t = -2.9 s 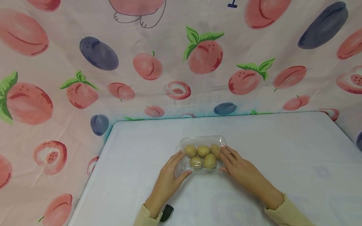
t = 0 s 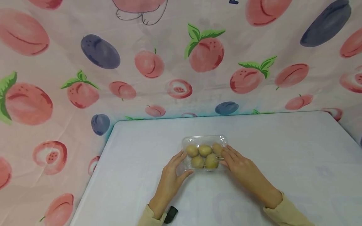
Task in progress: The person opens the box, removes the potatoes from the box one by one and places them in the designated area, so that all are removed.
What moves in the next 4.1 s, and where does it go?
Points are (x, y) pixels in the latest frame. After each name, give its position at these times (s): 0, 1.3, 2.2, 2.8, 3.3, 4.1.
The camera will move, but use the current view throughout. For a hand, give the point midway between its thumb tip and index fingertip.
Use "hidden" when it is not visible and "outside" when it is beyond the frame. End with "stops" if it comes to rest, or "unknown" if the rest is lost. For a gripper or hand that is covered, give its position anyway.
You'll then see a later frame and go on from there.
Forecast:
left hand: (190, 162) (191, 160) (188, 159) (187, 158) (187, 155) (187, 153)

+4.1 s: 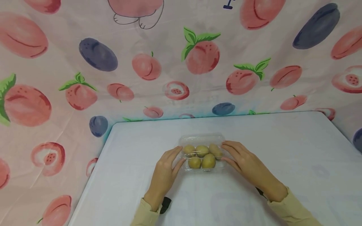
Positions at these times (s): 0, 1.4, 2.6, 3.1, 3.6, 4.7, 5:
left hand: (185, 153) (181, 141) (180, 136) (181, 137) (180, 140) (181, 151) (182, 152)
right hand: (222, 152) (225, 140) (224, 130) (223, 132) (220, 136) (217, 146) (216, 147)

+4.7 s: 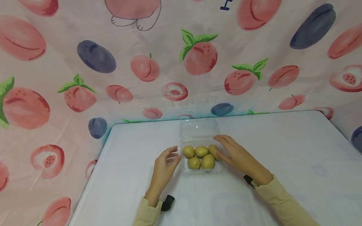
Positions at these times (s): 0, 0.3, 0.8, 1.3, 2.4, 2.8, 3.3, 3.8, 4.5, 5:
oblong yellow potato: (214, 152) (214, 152) (214, 152) (214, 151) (213, 152) (213, 151) (213, 149) (218, 144) (224, 141) (228, 139)
right hand: (216, 146) (215, 147) (213, 149) (213, 149) (212, 153) (214, 153) (214, 148) (218, 145) (224, 141) (228, 140)

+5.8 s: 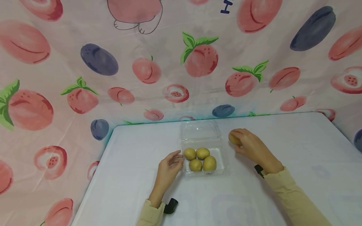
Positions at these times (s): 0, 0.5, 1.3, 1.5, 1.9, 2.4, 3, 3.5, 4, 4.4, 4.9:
oblong yellow potato: (235, 139) (236, 139) (238, 139) (239, 139) (240, 138) stops
right hand: (235, 139) (236, 139) (238, 139) (239, 139) (240, 138) (240, 137) (239, 138) (233, 140) (229, 142) (225, 143) (221, 147)

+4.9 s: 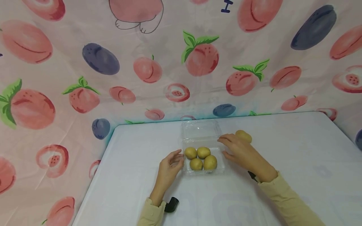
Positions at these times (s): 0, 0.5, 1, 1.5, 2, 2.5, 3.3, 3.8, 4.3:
round yellow potato: (210, 163) (210, 163) (210, 163) (210, 163) (209, 163) (209, 163) (209, 163) (212, 160) (216, 155)
right hand: (221, 146) (217, 153) (214, 157) (211, 160) (210, 165) (209, 165) (210, 163) (212, 160) (215, 156)

